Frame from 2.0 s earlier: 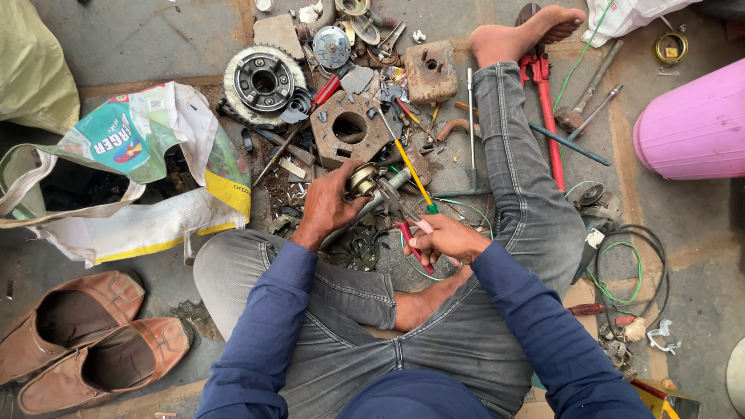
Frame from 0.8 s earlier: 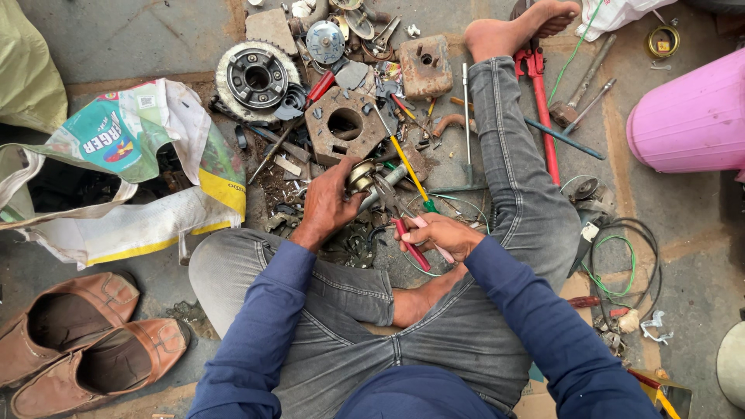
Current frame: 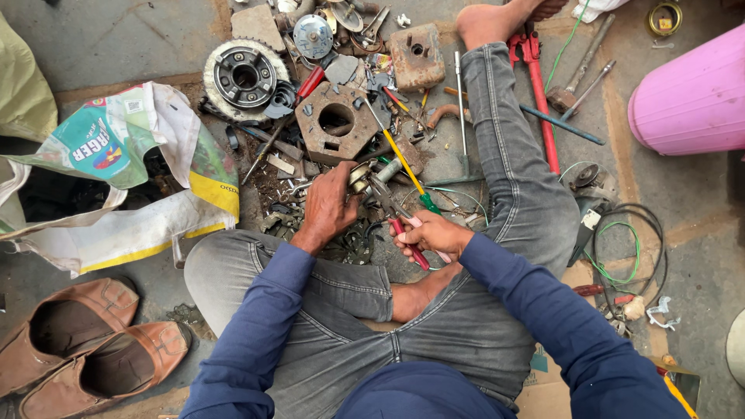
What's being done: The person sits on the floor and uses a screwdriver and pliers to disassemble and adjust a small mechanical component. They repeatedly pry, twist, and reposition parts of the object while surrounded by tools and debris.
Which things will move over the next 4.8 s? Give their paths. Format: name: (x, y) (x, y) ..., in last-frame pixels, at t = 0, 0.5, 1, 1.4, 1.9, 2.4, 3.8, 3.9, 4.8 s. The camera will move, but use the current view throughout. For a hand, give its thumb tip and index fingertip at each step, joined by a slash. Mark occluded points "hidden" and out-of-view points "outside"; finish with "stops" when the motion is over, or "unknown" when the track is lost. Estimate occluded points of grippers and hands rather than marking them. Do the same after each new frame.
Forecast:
left hand: (350, 197)/(353, 167) (353, 199)/(354, 169) (363, 194)/(357, 170) (370, 197)/(358, 168) (369, 200)/(359, 170) (365, 200)/(357, 169) (363, 198)/(355, 169) stops
right hand: (400, 237)/(394, 236) (410, 230)/(415, 217) (410, 237)/(400, 238) (412, 236)/(392, 233) (406, 237)/(402, 243) (400, 236)/(397, 239) (406, 234)/(406, 234) (414, 229)/(414, 217) (406, 233)/(399, 231)

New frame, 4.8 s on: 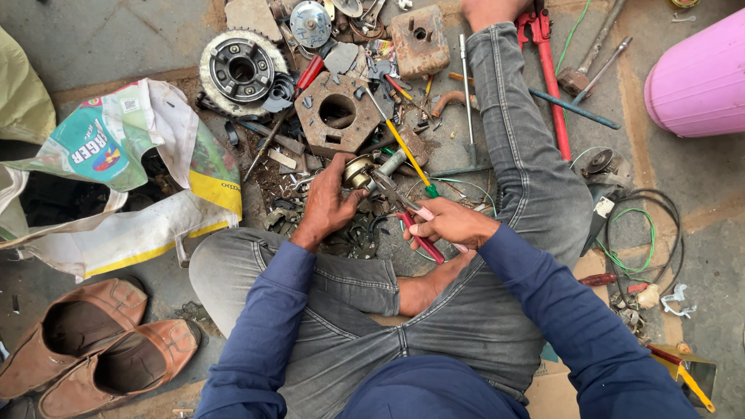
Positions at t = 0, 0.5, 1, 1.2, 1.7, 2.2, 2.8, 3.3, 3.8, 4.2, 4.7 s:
pliers with red and pink handles: (407, 211) (405, 205) (408, 216) (400, 221) (395, 219) (392, 218) (394, 218) (384, 222) (383, 223) (384, 224) (375, 225)
right hand: (414, 228)/(406, 226) (416, 225)/(421, 204) (412, 236)/(405, 233) (408, 238)/(394, 235) (403, 236)/(383, 231) (399, 234)/(382, 236) (392, 239)/(387, 235) (395, 242)/(371, 238) (390, 244)/(370, 244) (387, 245)/(380, 245) (385, 245)/(363, 241)

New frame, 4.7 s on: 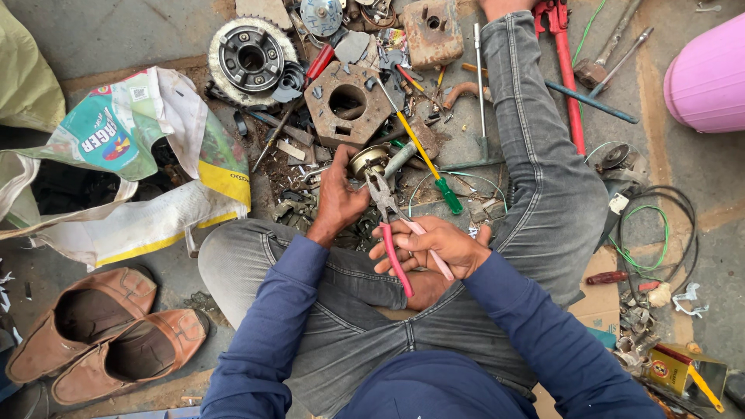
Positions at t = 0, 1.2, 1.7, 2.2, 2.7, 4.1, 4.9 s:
round brass mechanical component: (369, 163) (369, 164) (371, 164) (370, 165) (365, 160) (366, 161) (351, 155)
pliers with red and pink handles: (391, 218) (391, 219) (392, 218) (396, 218) (392, 218) (390, 217) (404, 200)
left hand: (368, 181)/(361, 160) (369, 180)/(361, 159) (376, 179)/(363, 162) (365, 187)/(358, 160) (364, 179)/(355, 158) (362, 180)/(355, 159) (370, 169)/(344, 153)
right hand: (401, 238)/(378, 234) (392, 244)/(383, 234) (401, 239)/(374, 238) (396, 243)/(398, 235) (400, 240)/(379, 234) (391, 238)/(381, 233) (406, 217)/(416, 206)

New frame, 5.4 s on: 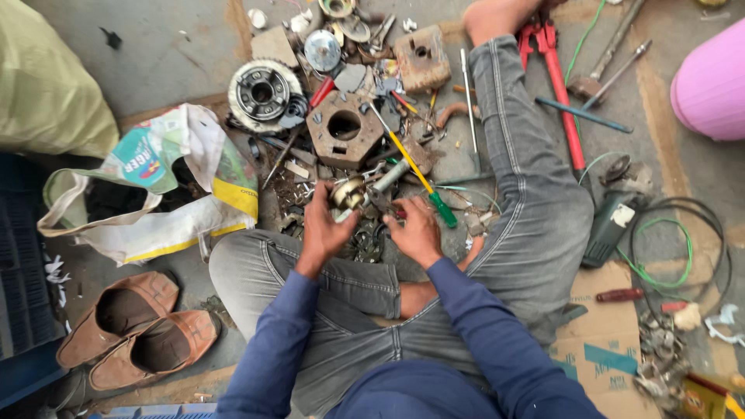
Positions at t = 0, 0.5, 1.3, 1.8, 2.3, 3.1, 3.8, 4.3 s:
round brass mechanical component: (348, 193) (416, 221) (407, 216) (402, 212) (404, 213) (405, 210) (403, 210) (378, 214)
pliers with red and pink handles: (390, 211) (414, 236) stops
left hand: (358, 211)/(339, 192) (422, 233)/(412, 212) (410, 229)/(407, 207) (406, 229)/(401, 204) (409, 230)/(404, 208) (407, 231)/(402, 208) (405, 229)/(397, 213) (391, 225)/(369, 209)
right hand: (385, 218)/(393, 204) (435, 215)/(432, 211) (421, 211)/(421, 206) (417, 207)/(415, 202) stops

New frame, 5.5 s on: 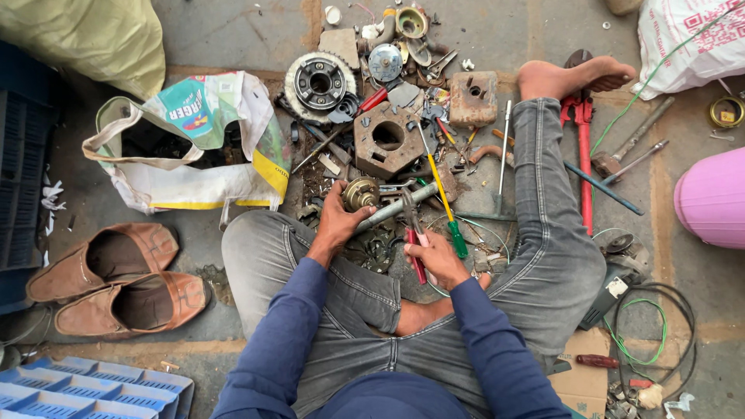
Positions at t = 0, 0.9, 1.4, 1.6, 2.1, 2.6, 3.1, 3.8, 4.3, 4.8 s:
round brass mechanical component: (361, 194) (373, 205) (374, 206) (369, 205) (372, 203) (372, 204) (371, 209) (372, 199) (384, 216) (385, 215)
pliers with red and pink handles: (414, 229) (410, 236) (411, 236) (407, 227) (411, 238) (411, 236) (407, 230) (410, 237) (417, 267) (417, 267)
left hand: (378, 207)/(360, 188) (380, 220)/(369, 196) (377, 221)/(369, 197) (375, 220)/(366, 195) (376, 218)/(364, 195) (375, 219)/(365, 198) (372, 224)/(366, 199) (378, 214)/(366, 193) (388, 232)/(380, 209) (390, 232)/(384, 208)
right hand: (407, 247)/(404, 241) (412, 255)/(417, 235) (411, 252)/(414, 230) (424, 252)/(426, 218) (412, 258)/(408, 246) (416, 255)/(409, 238) (418, 252)/(417, 221) (413, 252)/(422, 227) (400, 214)/(399, 213) (400, 214)/(398, 214)

